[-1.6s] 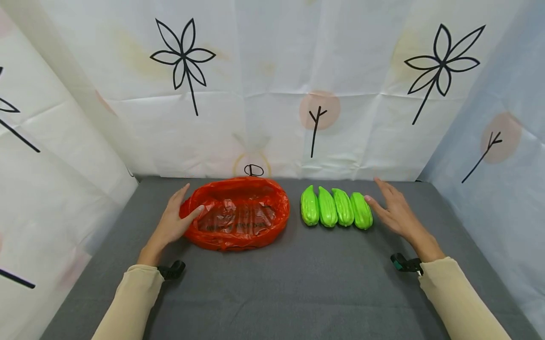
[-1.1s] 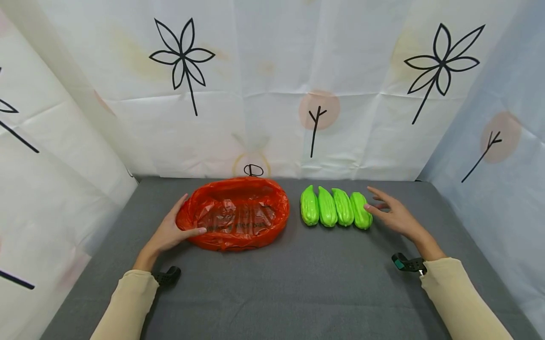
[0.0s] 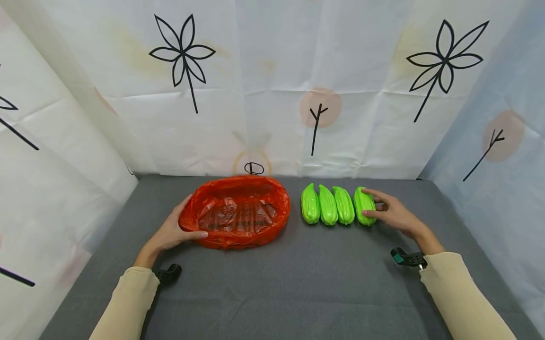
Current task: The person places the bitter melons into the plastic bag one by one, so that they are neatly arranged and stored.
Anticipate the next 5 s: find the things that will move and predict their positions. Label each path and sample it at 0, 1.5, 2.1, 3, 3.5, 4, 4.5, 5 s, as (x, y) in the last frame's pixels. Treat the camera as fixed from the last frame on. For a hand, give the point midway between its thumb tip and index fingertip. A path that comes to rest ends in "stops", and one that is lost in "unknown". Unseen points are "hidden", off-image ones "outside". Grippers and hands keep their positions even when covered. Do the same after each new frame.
green bitter melon: (364, 207) (270, 199) (235, 201) (215, 209) stops
right hand: (362, 201) (266, 193) (229, 196) (208, 203) (207, 203) (214, 199) (238, 190) (276, 186)

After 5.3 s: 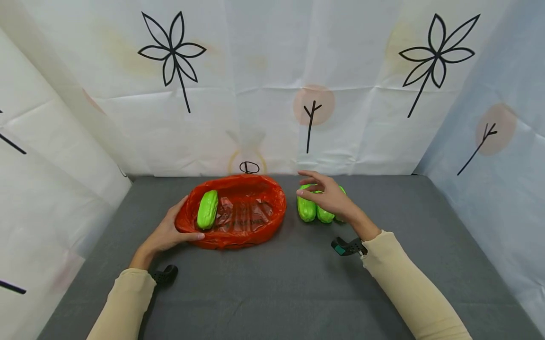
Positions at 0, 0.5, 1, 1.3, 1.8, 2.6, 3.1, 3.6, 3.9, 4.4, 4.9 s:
green bitter melon: (341, 203) (341, 203) (341, 203) (340, 203) (341, 197) (312, 189) (278, 193) (249, 201) (240, 207) (226, 211) (222, 210)
right hand: (296, 183) (331, 180) (339, 193) (336, 197) (339, 191) (309, 183) (275, 187) (243, 195) (232, 200) (220, 205) (215, 206)

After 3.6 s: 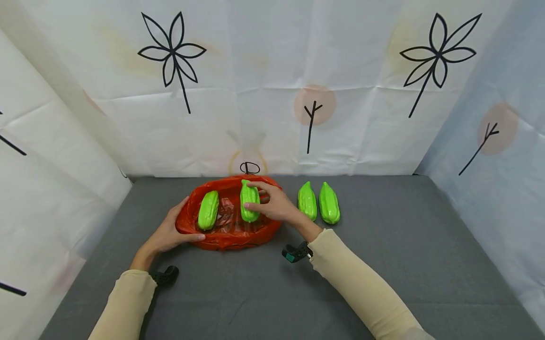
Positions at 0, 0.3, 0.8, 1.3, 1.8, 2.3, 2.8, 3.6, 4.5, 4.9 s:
green bitter melon: (250, 202) (240, 207) (227, 212) stops
right hand: (244, 195) (232, 200) (220, 206) (216, 206) (218, 206) (230, 197) (251, 191) (301, 184) (328, 197) (326, 201)

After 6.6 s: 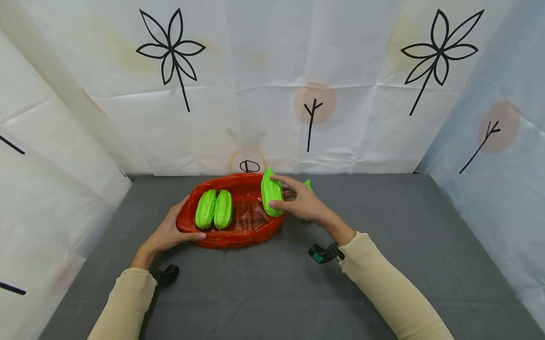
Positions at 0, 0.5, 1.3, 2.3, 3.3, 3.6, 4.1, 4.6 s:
green bitter melon: (272, 194) (247, 200) (240, 207) stops
right hand: (269, 190) (243, 197) (233, 204) (238, 204) (261, 190) (271, 188) (290, 186) (304, 187)

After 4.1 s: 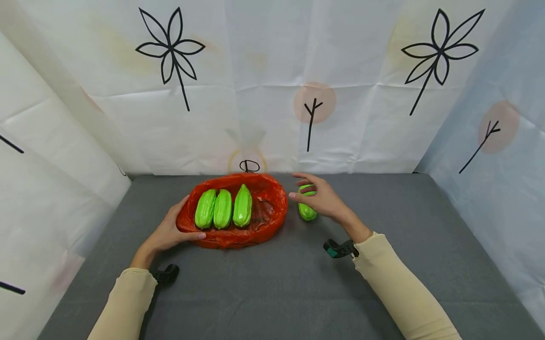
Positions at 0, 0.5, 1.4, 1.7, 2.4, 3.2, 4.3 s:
green bitter melon: (307, 203) (307, 203) (306, 200) (306, 199) (283, 188) (260, 202) (255, 207)
right hand: (290, 185) (304, 187) (301, 196) (301, 195) (279, 185) (251, 200) (249, 203)

